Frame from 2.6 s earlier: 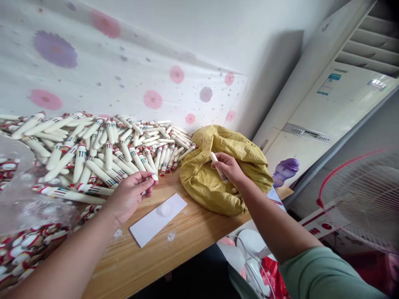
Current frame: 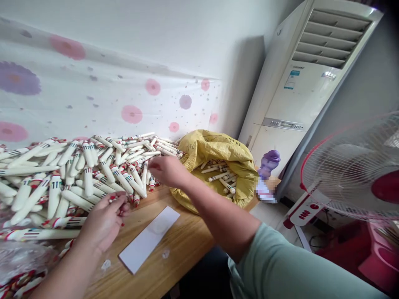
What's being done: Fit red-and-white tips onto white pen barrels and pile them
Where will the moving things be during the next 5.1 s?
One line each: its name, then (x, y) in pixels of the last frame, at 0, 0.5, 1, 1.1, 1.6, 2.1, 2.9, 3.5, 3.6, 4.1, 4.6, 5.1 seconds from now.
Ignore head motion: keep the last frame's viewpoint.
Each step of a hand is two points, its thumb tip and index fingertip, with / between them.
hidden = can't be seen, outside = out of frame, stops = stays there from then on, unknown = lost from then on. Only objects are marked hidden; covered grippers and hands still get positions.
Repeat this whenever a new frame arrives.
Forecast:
white pen barrel: hidden (210, 175) (170, 208) (167, 213) (174, 194) (171, 198) (105, 147) hidden hidden hidden hidden hidden
white pen barrel: hidden hidden hidden hidden hidden hidden hidden hidden hidden (201, 175) (168, 207) (178, 182)
red-and-white pen tip: hidden (144, 195) (138, 206) (137, 201) (143, 204) (146, 204) (72, 142) hidden hidden hidden hidden hidden
red-and-white pen tip: hidden hidden hidden hidden hidden hidden hidden (136, 198) (136, 198) (139, 200) (141, 201) (151, 207)
right hand: (153, 168)/(152, 169) (212, 178)/(209, 176) (167, 209)/(175, 206) (163, 211)/(171, 211) (172, 198)/(171, 195) (168, 202)/(167, 199) (120, 152)/(119, 142) (205, 171)/(204, 173) (204, 171)/(205, 170) (192, 171)/(194, 173) (158, 211)/(167, 208) (175, 171)/(180, 175)

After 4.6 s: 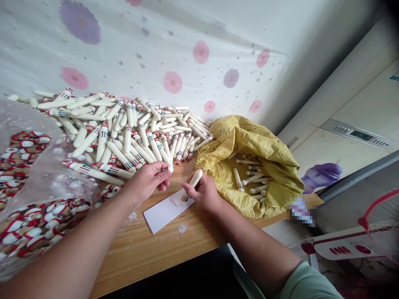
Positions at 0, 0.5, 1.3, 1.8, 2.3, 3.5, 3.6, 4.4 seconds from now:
white pen barrel: (193, 184) (210, 163) (195, 157) (126, 113) hidden hidden hidden hidden
red-and-white pen tip: (170, 169) (178, 179) (174, 176) hidden hidden hidden hidden hidden
handful of red-and-white pen tips: hidden hidden hidden hidden hidden (118, 189) (127, 191) (197, 211)
left hand: (176, 172)/(170, 178) (184, 182)/(175, 190) (180, 178)/(176, 181) (160, 167)/(158, 171) (127, 167)/(128, 169) (126, 183)/(124, 187) unknown
right hand: (182, 184)/(191, 185) (210, 150)/(213, 156) (196, 147)/(201, 151) (134, 112)/(137, 106) (182, 177)/(178, 178) (214, 186)/(209, 188) (216, 186)/(210, 187) (206, 192)/(206, 193)

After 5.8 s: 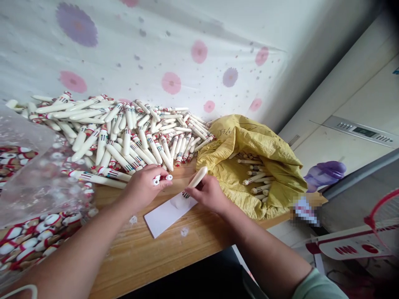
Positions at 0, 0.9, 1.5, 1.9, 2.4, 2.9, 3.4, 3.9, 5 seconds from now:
white pen barrel: (195, 182) (191, 168) (199, 168) (196, 169) (182, 180) (180, 183) hidden hidden hidden
handful of red-and-white pen tips: (161, 179) (161, 188) (149, 180) (148, 180) (142, 182) (141, 181) (134, 175) (142, 175) (148, 183)
left hand: (170, 179)/(168, 179) (168, 183)/(168, 187) (169, 175)/(167, 183) (167, 174)/(163, 184) (165, 172)/(159, 183) (164, 177)/(155, 189) (151, 163)/(149, 158) (160, 166)/(152, 164) (167, 183)/(162, 178)
right hand: (187, 188)/(192, 187) (178, 172)/(183, 174) (194, 168)/(193, 168) (198, 163)/(193, 165) (181, 185)/(180, 180) (178, 188)/(184, 190) (150, 122)/(148, 115) (245, 173)/(246, 174) (168, 180)/(166, 170)

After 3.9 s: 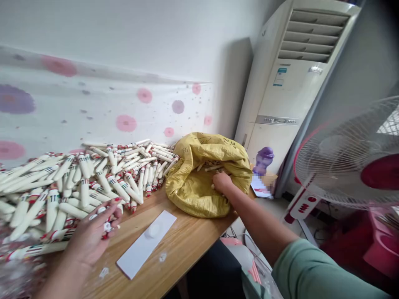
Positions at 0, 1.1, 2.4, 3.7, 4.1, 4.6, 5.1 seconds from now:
white pen barrel: (215, 184) hidden (227, 148) (200, 176) (184, 181) (159, 211) (169, 191)
handful of red-and-white pen tips: (105, 220) (111, 225) (122, 214) (135, 212) (127, 214) stops
left hand: (122, 204)/(116, 206) (128, 217)/(126, 214) (136, 205)/(135, 198) (152, 205)/(148, 205) (143, 208)/(138, 207) (144, 211)/(138, 218) unknown
right hand: (212, 180)/(214, 180) (134, 213)/(130, 205) (212, 156)/(215, 139) (192, 170)/(198, 177) (174, 177)/(182, 181) (149, 217)/(159, 212) (163, 182)/(171, 186)

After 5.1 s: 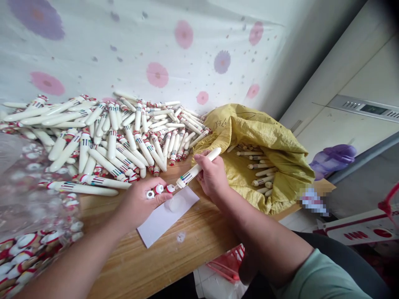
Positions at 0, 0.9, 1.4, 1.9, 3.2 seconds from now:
white pen barrel: (199, 168) (180, 146) hidden hidden hidden
handful of red-and-white pen tips: (148, 180) (142, 179) (137, 184) (142, 185) (145, 191)
right hand: (194, 155)/(202, 161) (166, 135)/(174, 142) (233, 148)/(236, 149) unknown

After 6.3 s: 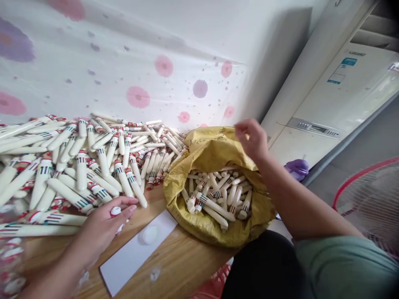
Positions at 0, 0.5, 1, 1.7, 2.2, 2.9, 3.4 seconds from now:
white pen barrel: hidden hidden (262, 156) (163, 213) (180, 196) (170, 208) (163, 153)
handful of red-and-white pen tips: (118, 218) (111, 220) (115, 221) (120, 220) (135, 228) (131, 237) (108, 231)
left hand: (141, 204)/(139, 203) (132, 207)/(124, 208) (136, 210)/(135, 202) (136, 211)/(136, 204) (147, 229)/(135, 242) (150, 236)/(131, 251) (122, 197)/(119, 208)
right hand: (235, 135)/(231, 132) (201, 208)/(194, 202) (240, 171)/(247, 167) (154, 232)/(156, 229) (166, 204)/(175, 203) (145, 223)/(158, 219) (159, 144)/(165, 148)

